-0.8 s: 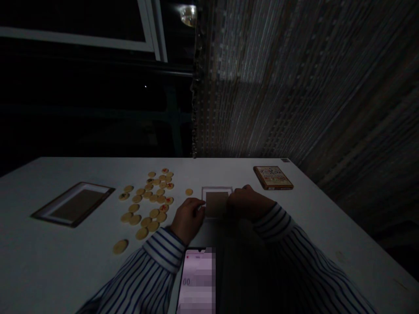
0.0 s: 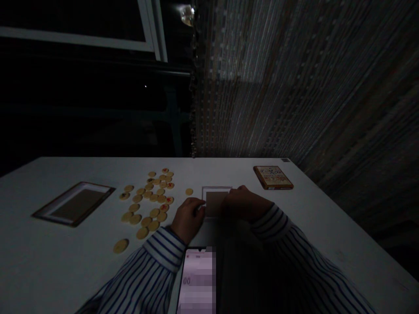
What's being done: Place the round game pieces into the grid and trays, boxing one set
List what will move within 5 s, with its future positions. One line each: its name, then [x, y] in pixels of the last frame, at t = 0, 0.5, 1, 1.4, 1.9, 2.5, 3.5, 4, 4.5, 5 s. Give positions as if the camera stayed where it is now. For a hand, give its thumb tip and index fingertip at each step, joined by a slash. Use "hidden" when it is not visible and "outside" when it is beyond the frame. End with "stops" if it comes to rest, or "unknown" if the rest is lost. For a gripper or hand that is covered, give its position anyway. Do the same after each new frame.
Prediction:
left hand: [203, 207]/[206, 203] [203, 207]/[206, 203] [203, 207]/[206, 203] [203, 207]/[207, 203] [203, 207]/[206, 203] [195, 198]/[197, 197] [117, 186]/[119, 185] [113, 216]/[121, 215] [125, 253]/[132, 233] [121, 248]/[130, 238]
right hand: [225, 211]/[225, 211] [225, 212]/[225, 212] [227, 212]/[227, 214] [227, 213]/[228, 213] [227, 213]/[229, 212] [230, 182]/[225, 180] [226, 180]/[223, 178] [191, 192]/[189, 189] [144, 218]/[147, 219] [142, 224]/[142, 224]

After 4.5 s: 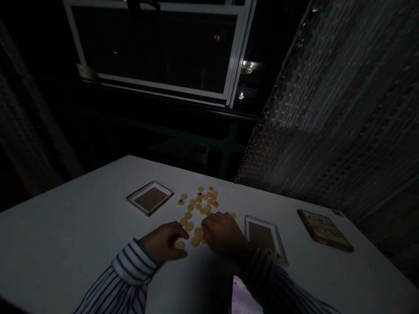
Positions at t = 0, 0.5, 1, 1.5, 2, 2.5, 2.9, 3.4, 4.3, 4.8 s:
round wooden game piece with dark character: [179, 245] [180, 243] [185, 219] [186, 221] [191, 230] [193, 229] [192, 230] [183, 237] stops
left hand: [184, 255]/[188, 239] [181, 249]/[187, 242] [186, 222]/[186, 218] [187, 218]/[187, 217] [192, 225]/[193, 222] [195, 235]/[196, 225] [193, 235]/[195, 227] [182, 242]/[185, 232] [184, 238]/[188, 225] [186, 238]/[192, 224]
right hand: [206, 229]/[205, 230] [201, 233]/[199, 233] [202, 233]/[198, 232] [201, 233]/[197, 230] [197, 228]/[192, 226] [199, 227]/[196, 226] [199, 228]/[196, 228] [197, 246]/[192, 236] [196, 251]/[193, 237] [195, 242]/[193, 230]

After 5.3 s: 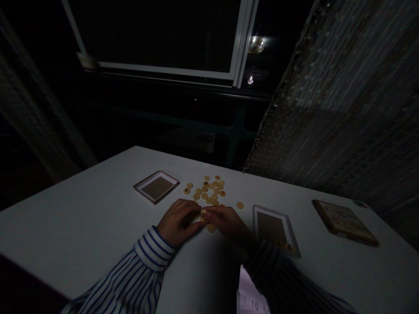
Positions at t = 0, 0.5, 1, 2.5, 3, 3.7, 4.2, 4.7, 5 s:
round wooden game piece with dark character: [204, 214] [203, 216] [202, 216] [211, 216] [250, 210] [263, 222] [265, 221] [268, 219] [269, 220]
left hand: [201, 223]/[202, 209] [203, 223]/[204, 213] [202, 222]/[204, 213] [210, 221]/[211, 211] [248, 214]/[248, 204] [260, 226]/[262, 217] [261, 225]/[263, 216] [263, 225]/[259, 212] [267, 223]/[262, 216]
right hand: [206, 214]/[199, 213] [206, 213]/[200, 217] [208, 211]/[204, 215] [271, 205]/[262, 199] [282, 206]/[271, 200] [284, 207]/[274, 203] [271, 220]/[264, 218] stops

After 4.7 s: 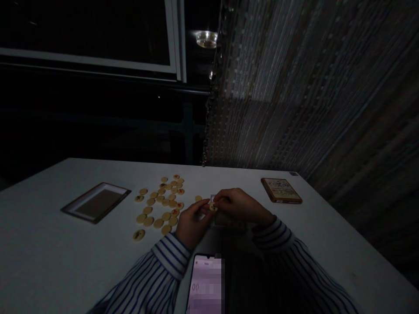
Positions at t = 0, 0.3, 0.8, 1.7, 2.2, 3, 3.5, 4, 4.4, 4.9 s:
left hand: [213, 212]/[210, 200] [213, 209]/[212, 203] [208, 204]/[206, 199] [211, 206]/[209, 202] [212, 206]/[209, 203] [209, 205]/[208, 202] [211, 206]/[208, 202] stops

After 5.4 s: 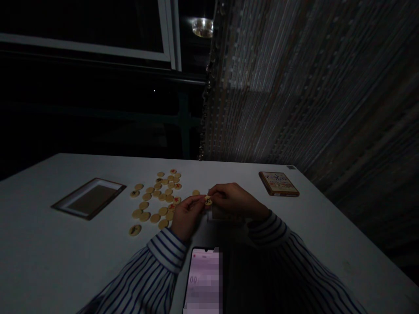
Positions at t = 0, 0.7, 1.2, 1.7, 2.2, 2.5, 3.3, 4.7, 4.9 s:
round wooden game piece with dark character: [209, 201] [209, 201] [209, 200] [209, 199] [208, 196] [213, 196] [221, 210] [220, 216] [220, 216]
left hand: [207, 200]/[207, 198] [208, 200]/[207, 198] [210, 202]/[208, 198] [209, 201]/[207, 197] [207, 199]/[205, 195] [206, 199]/[205, 196] [207, 208]/[209, 204] [207, 212]/[210, 207] [207, 212]/[210, 207]
right hand: [213, 198]/[208, 198] [212, 199]/[208, 199] [212, 200]/[207, 199] [213, 200]/[206, 197] [209, 202]/[205, 196] [213, 201]/[210, 195] [223, 213]/[222, 212] [223, 216]/[218, 216] [224, 216]/[219, 217]

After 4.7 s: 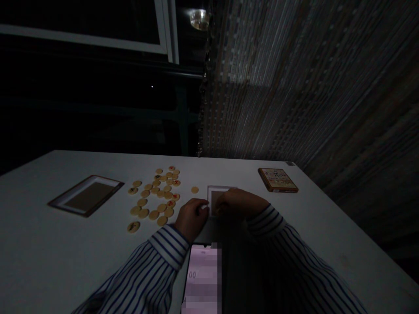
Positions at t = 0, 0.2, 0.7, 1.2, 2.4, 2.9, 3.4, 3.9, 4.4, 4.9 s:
left hand: [206, 208]/[209, 203] [206, 208]/[209, 203] [206, 208]/[209, 203] [206, 208]/[209, 204] [205, 204]/[207, 201] [199, 197]/[200, 195] [185, 189]/[184, 188] [149, 193]/[150, 193] [152, 211]/[157, 208] [162, 228]/[163, 216]
right hand: [222, 212]/[217, 212] [223, 212]/[217, 213] [222, 213]/[217, 214] [222, 213]/[218, 213] [228, 199]/[230, 204] [225, 191]/[225, 193] [221, 187]/[222, 190] [215, 188]/[213, 188] [179, 198]/[177, 196] [171, 206]/[169, 205]

